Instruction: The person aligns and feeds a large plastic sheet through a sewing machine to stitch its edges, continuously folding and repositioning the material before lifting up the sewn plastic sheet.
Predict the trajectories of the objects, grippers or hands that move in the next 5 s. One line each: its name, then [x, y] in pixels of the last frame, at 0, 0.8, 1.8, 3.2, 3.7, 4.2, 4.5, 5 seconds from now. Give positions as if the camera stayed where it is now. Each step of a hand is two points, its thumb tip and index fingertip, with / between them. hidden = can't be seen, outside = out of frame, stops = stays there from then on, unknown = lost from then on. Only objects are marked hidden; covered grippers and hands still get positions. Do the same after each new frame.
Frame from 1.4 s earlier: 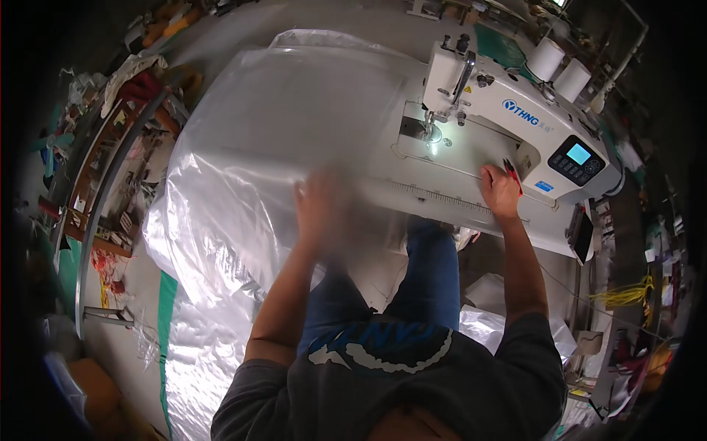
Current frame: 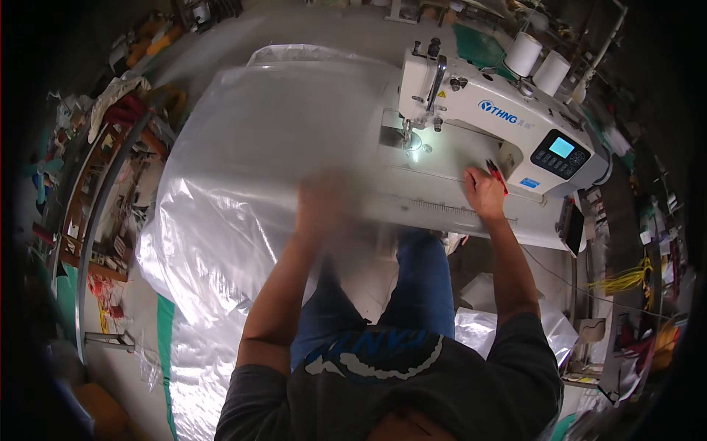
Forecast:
large clear plastic sheet: [249, 182] [251, 175] [252, 172] [259, 150] [249, 175] [244, 172] [253, 162] [252, 164]
left hand: [332, 202]/[341, 179] [258, 276]/[273, 260] [253, 281]/[266, 263] [303, 208]/[306, 191] [302, 209]/[302, 209] [291, 214]/[301, 197] [299, 211]/[310, 195] [310, 204]/[309, 196]
right hand: [468, 174]/[469, 173] [383, 148]/[378, 144] [350, 139]/[355, 134] [371, 166]/[356, 163] [362, 172]/[358, 162] [355, 150]/[360, 147] [356, 149]/[363, 145] [369, 150]/[359, 149]

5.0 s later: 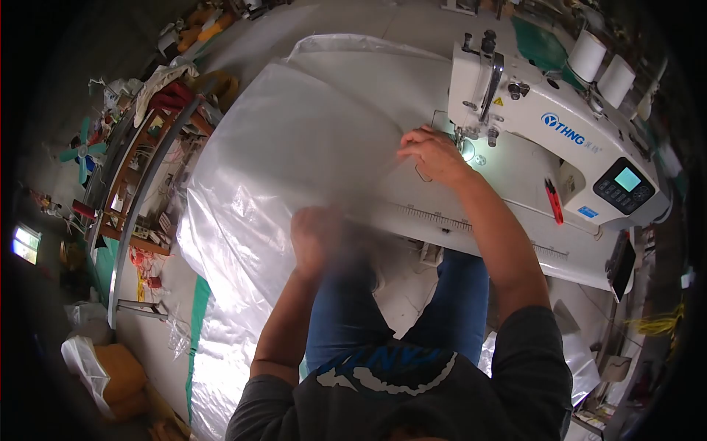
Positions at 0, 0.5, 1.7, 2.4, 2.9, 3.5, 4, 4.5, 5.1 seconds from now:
large clear plastic sheet: [278, 171] [272, 175] [301, 169] [342, 149] [334, 159] [325, 165] stops
left hand: [341, 216]/[340, 208] [326, 211]/[327, 213] [414, 215]/[436, 202] [444, 216]/[460, 163] [438, 207]/[454, 159] [444, 196]/[455, 156] [440, 210]/[451, 169] stops
right hand: [415, 157]/[403, 156] [401, 155]/[405, 154] [454, 198]/[463, 171] [462, 172]/[470, 154] [475, 158]/[477, 150] [493, 131]/[488, 138] stops

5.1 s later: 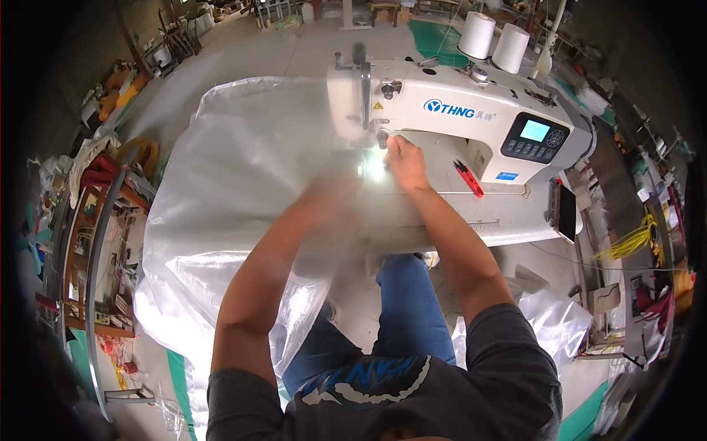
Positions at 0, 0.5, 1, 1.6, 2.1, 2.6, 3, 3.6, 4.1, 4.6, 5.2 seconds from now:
large clear plastic sheet: [237, 209] [238, 204] [233, 203] [228, 246] [226, 284] [230, 280] [230, 284] [250, 323] [254, 312] [262, 307] [265, 288]
left hand: [357, 223]/[358, 182] [361, 198]/[354, 168] [362, 192]/[352, 165] [320, 313]/[319, 306] [314, 351]/[302, 339] [293, 338]/[292, 334] [282, 344]/[282, 341] [327, 410]/[330, 409] [337, 398]/[332, 400] [354, 363]/[346, 361] [356, 352]/[355, 344]
right hand: [389, 138]/[386, 148] [387, 139]/[384, 147] [388, 143]/[385, 149] [390, 266]/[384, 266] [339, 338]/[338, 336] [327, 347]/[329, 344] [291, 345]/[301, 347] [328, 415]/[332, 406] [346, 401]/[355, 395] [348, 377]/[355, 376] [371, 348]/[364, 337]

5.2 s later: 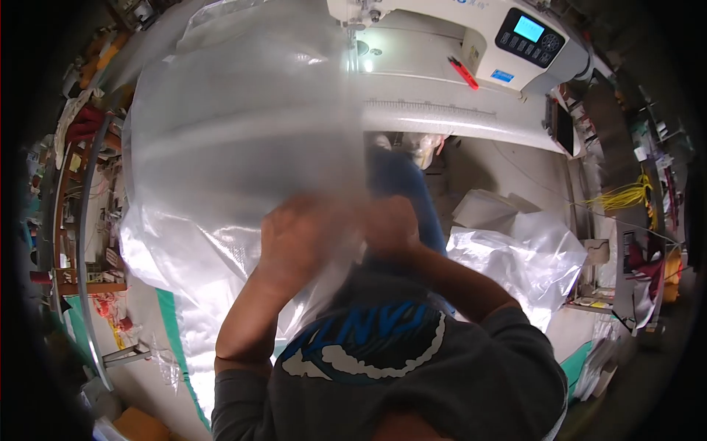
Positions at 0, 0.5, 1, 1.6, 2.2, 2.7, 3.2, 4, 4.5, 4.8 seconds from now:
large clear plastic sheet: [243, 149] [244, 144] [232, 132] [222, 111] [236, 149] [231, 140] [248, 143] [249, 151] [244, 145] [251, 159]
left hand: [343, 220]/[342, 209] [343, 143]/[350, 116] [343, 77]/[339, 63] [336, 39]/[334, 36] [297, 222]/[303, 203] [315, 209]/[322, 200] [350, 210]/[347, 209] [349, 217]/[348, 223] [362, 224]/[352, 232] [367, 223]/[362, 233]
right hand: [361, 231]/[353, 215] [358, 171]/[348, 158] [352, 106]/[347, 93] [360, 73]/[350, 57] [325, 230]/[317, 222] [328, 244]/[327, 252] [360, 262]/[371, 262] [355, 261]/[362, 262] [328, 210]/[323, 205] [372, 199]/[368, 214]

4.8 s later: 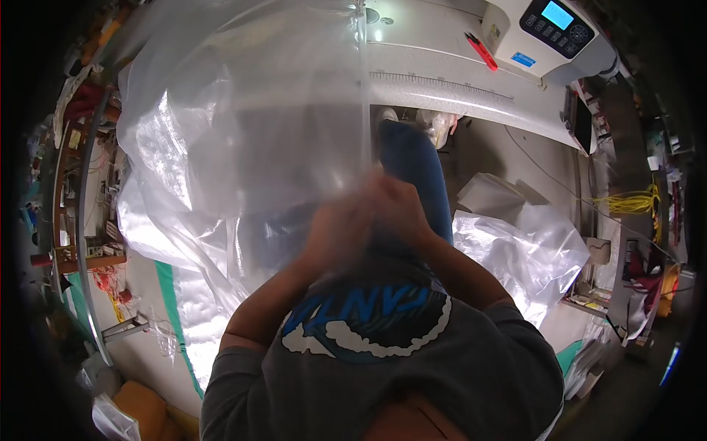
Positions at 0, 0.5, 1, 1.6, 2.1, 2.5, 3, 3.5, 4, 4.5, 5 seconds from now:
large clear plastic sheet: [243, 132] [239, 139] [232, 145] [224, 111] [218, 87] [223, 64] [227, 54] [227, 49] [217, 60] [224, 109] [234, 119]
left hand: [367, 206]/[361, 216] [361, 191]/[353, 192] [325, 197]/[323, 188] [358, 85]/[357, 59] [348, 20]/[347, 13] outside outside outside [229, 103]/[185, 71] [190, 156]/[173, 136] [176, 350]/[169, 342]
right hand: [373, 180]/[368, 195] [358, 212]/[365, 213] [361, 204]/[356, 195] [362, 139]/[355, 126] [363, 72]/[355, 61] [367, 32]/[359, 26] [366, 25]/[361, 21] [369, 24]/[359, 17] [310, 137]/[293, 130] [413, 188]/[404, 172] [209, 139]/[196, 119]

